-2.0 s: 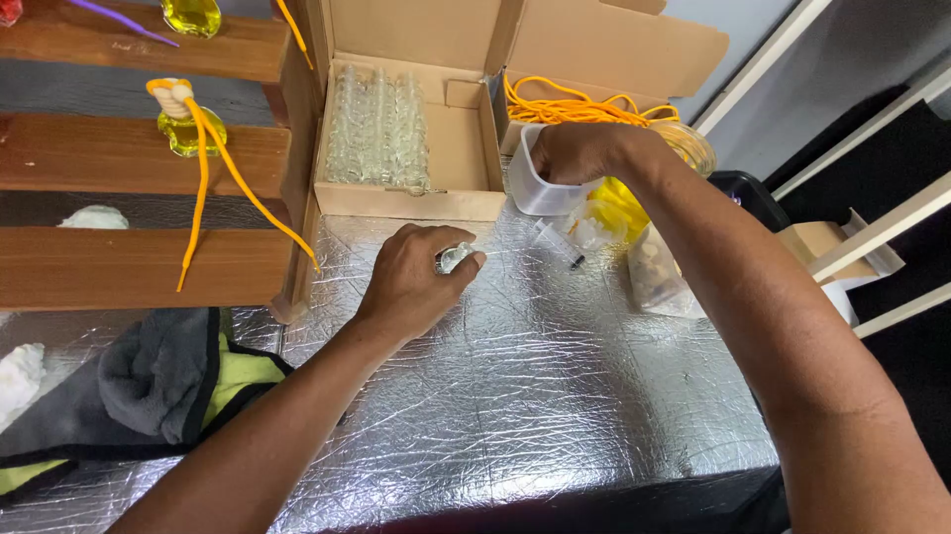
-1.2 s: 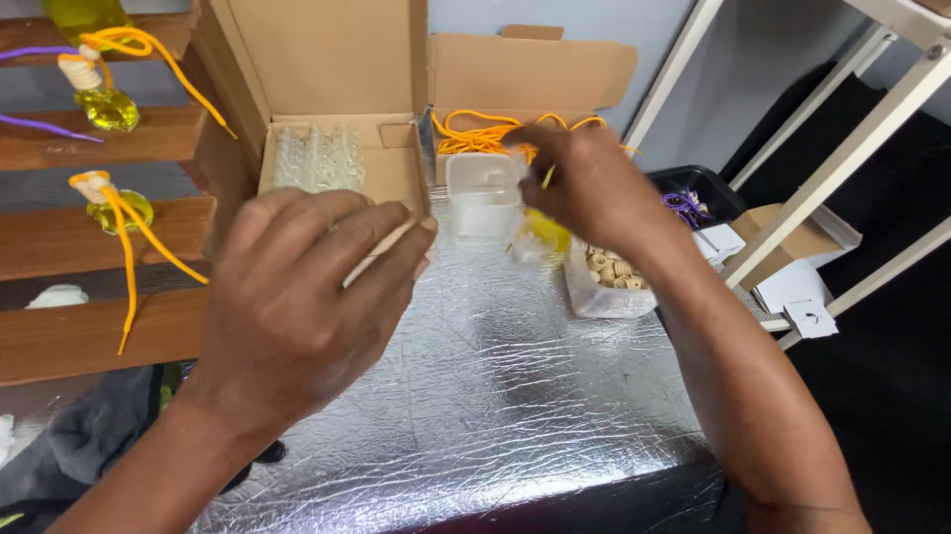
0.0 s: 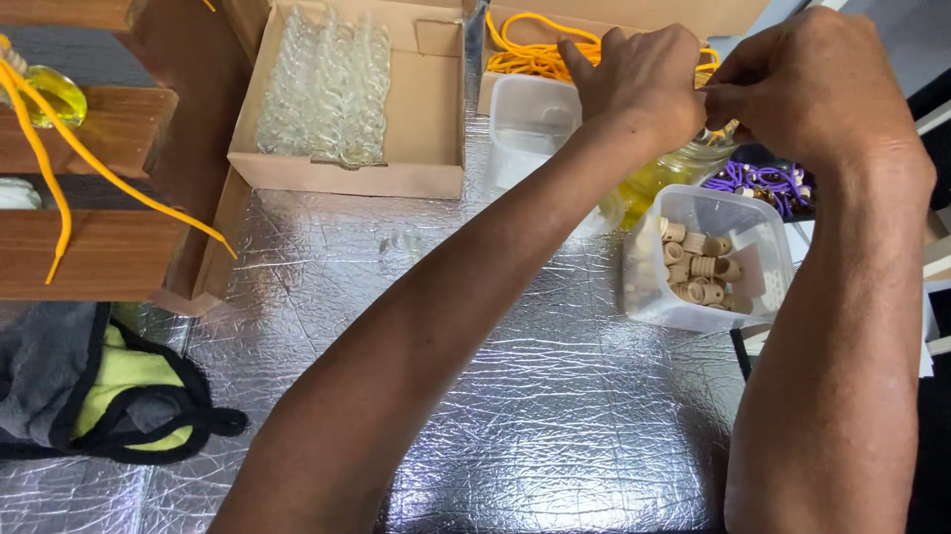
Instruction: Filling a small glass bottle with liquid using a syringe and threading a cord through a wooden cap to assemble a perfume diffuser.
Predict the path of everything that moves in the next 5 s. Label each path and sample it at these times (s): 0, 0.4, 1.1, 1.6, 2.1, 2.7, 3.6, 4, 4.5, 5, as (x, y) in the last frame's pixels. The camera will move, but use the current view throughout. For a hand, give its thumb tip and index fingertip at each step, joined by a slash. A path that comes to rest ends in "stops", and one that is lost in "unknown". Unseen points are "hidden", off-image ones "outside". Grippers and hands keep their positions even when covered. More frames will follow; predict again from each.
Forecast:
small clear glass bottle: (400, 246) (400, 246) (400, 246) (400, 246) (400, 246) (400, 246) (400, 246) (400, 246) (450, 254) (459, 271)
clear plastic syringe: hidden hidden hidden hidden hidden (732, 81) (764, 46) (793, 41) (530, 148) (517, 196)
left hand: (702, 100)/(688, 75) (687, 98)/(701, 80) (698, 98)/(701, 73) (725, 81)/(698, 67) (691, 83)/(689, 88) (698, 85)/(681, 112) (637, 89)/(635, 43) (399, 268)/(364, 208) (475, 274)/(464, 255) (480, 292)/(471, 256)
right hand: (722, 110)/(710, 106) (729, 103)/(724, 114) (730, 92)/(727, 102) (716, 76)/(739, 92) (723, 72)/(746, 86) (779, 27)/(785, 60) (769, 38)/outside (806, 29)/outside (519, 143)/(588, 66) (506, 190)/(576, 126)

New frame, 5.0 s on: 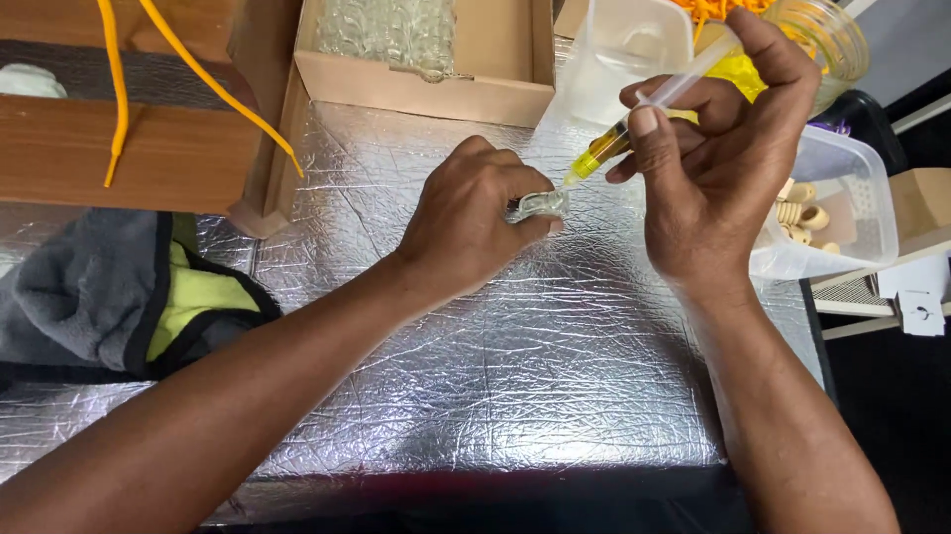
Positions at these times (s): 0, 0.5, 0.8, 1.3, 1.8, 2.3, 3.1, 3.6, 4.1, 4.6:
clear plastic syringe: (639, 119) (623, 125) (620, 126) (614, 137) (615, 133) (609, 140) (602, 144) (593, 143) stops
right hand: (641, 107)/(740, 33) (624, 123)/(712, 39) (617, 122)/(706, 44) (618, 129)/(704, 63) (615, 127)/(700, 56) (605, 139)/(681, 65) (595, 143)/(671, 68) (588, 139)/(661, 60) stops

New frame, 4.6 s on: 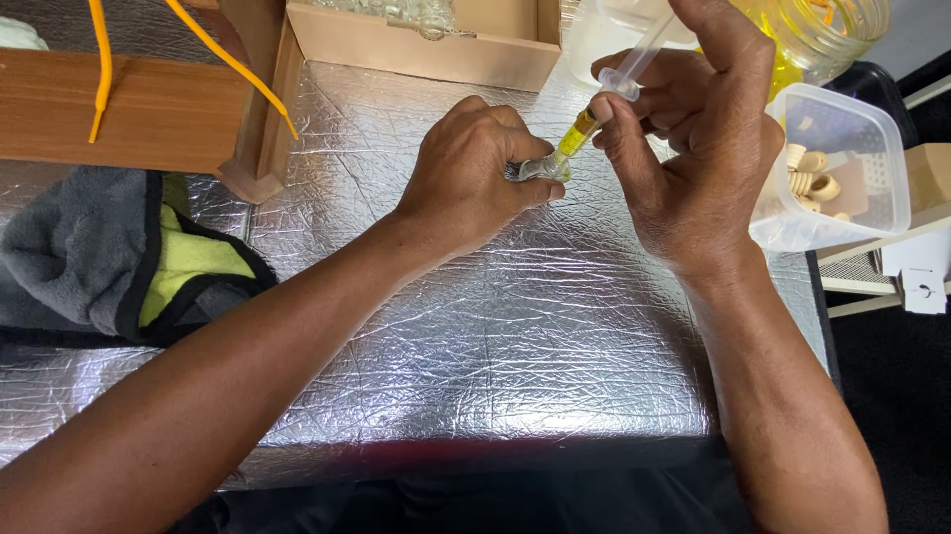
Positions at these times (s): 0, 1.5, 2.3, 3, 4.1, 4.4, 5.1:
right hand: (603, 90)/(681, 8) (603, 94)/(672, 10) (605, 90)/(669, 15) (605, 92)/(663, 19) (604, 90)/(656, 20) stops

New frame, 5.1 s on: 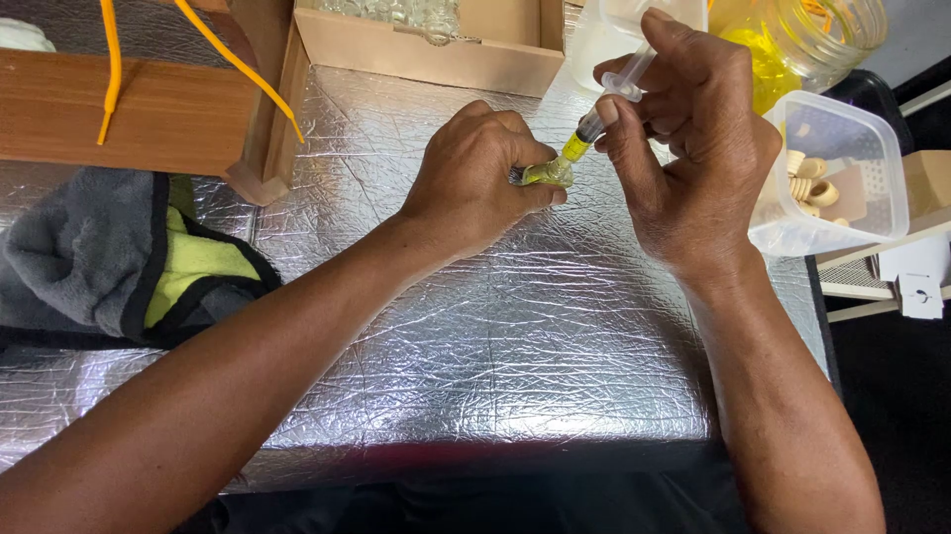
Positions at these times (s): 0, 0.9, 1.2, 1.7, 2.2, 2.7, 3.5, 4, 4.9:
clear plastic syringe: (606, 102) (604, 107) (602, 107) (604, 108) (602, 109) (599, 112) (596, 113) (593, 115) (656, 84)
left hand: (564, 201)/(557, 157) (567, 202)/(558, 156) (566, 202)/(556, 157) (567, 203)/(556, 161) (566, 202)/(556, 161) (568, 198)/(556, 166) (562, 184)/(559, 177) (563, 183)/(557, 179) (540, 177)/(545, 153)
right hand: (609, 95)/(654, 31) (611, 95)/(644, 41) (610, 96)/(642, 42) (611, 94)/(640, 47) (612, 95)/(639, 50) (612, 95)/(637, 53) (613, 90)/(628, 63) (610, 90)/(622, 71) (688, 50)/(715, 19)

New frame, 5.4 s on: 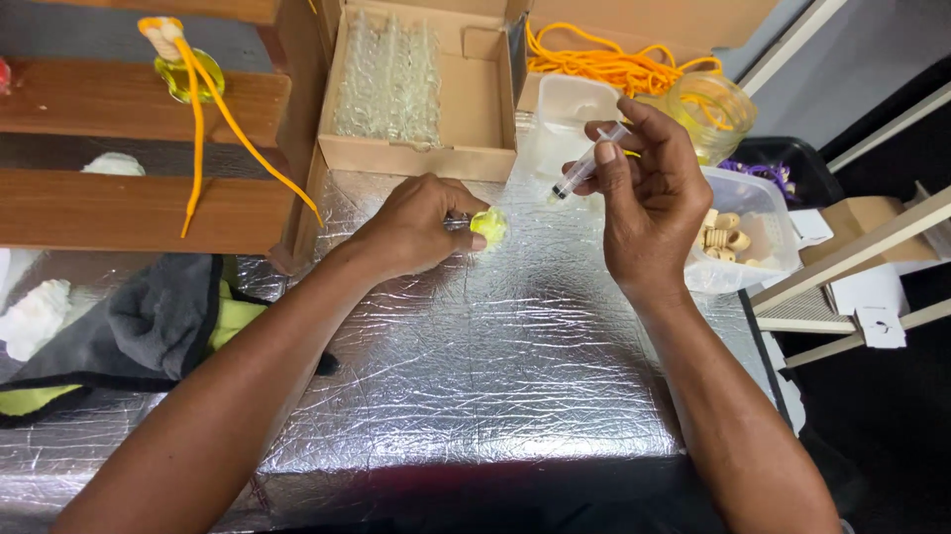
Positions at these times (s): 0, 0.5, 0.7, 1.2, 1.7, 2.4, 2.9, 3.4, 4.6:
clear plastic syringe: (588, 162) outside (798, 7) (726, 84) hidden hidden hidden (738, 73) hidden
left hand: (482, 246)/(491, 215) (489, 144)/(514, 141) (564, 168)/(567, 167) (709, 110)/(703, 106) (709, 104)/(691, 83) (680, 96)/(678, 93) (698, 96)/(678, 90) (737, 82)/(711, 109) (688, 99)/(682, 97)
right hand: (607, 143)/(626, 108) outside outside (742, 84)/(738, 70) (718, 101)/(706, 92) (718, 100)/(714, 99) (710, 93)/(719, 92) (762, 33)/(762, 47) (718, 107)/(709, 93)

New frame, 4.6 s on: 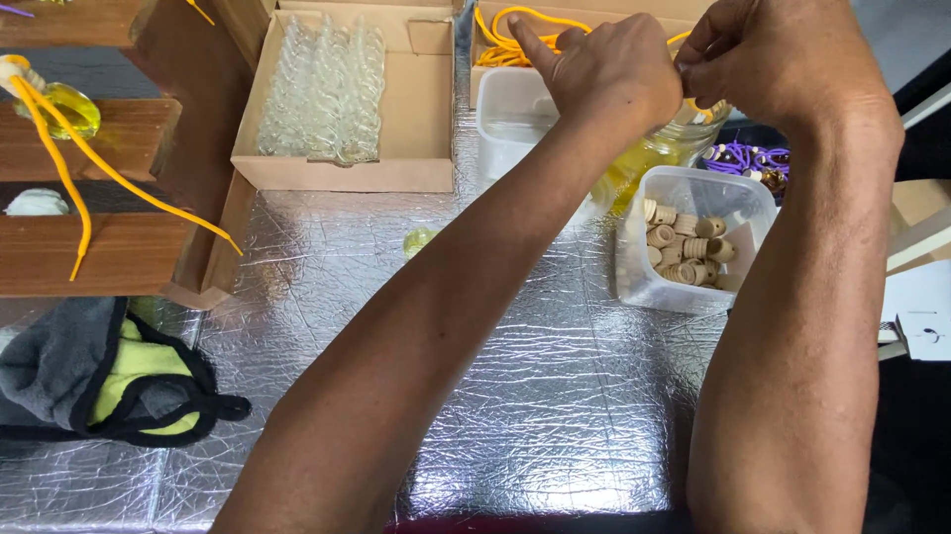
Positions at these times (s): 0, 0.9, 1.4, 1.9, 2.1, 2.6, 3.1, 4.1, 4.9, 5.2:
small clear glass bottle: (418, 243) (418, 243) (418, 243) (418, 243) (418, 243) (418, 243) (417, 248) (436, 266) stops
clear plastic syringe: hidden (691, 77) (709, 35) (715, 23) (721, 15) (749, 2) (463, 17) (456, 200) (429, 212) (426, 215)
left hand: (654, 82)/(651, 81) (710, 83)/(655, 107) (680, 17)/(664, 65) (717, 56)/(706, 58) (707, 51)/(693, 54) (440, 242)/(421, 219) (425, 266)/(418, 232) (447, 290)/(443, 258) stops
right hand: (693, 89)/(682, 73) (710, 44)/(703, 43) outside (689, 35)/(720, 47) (707, 24)/(726, 38) outside (447, 16)/outside (454, 197)/(490, 142) (425, 212)/(456, 157) (425, 218)/(449, 163)

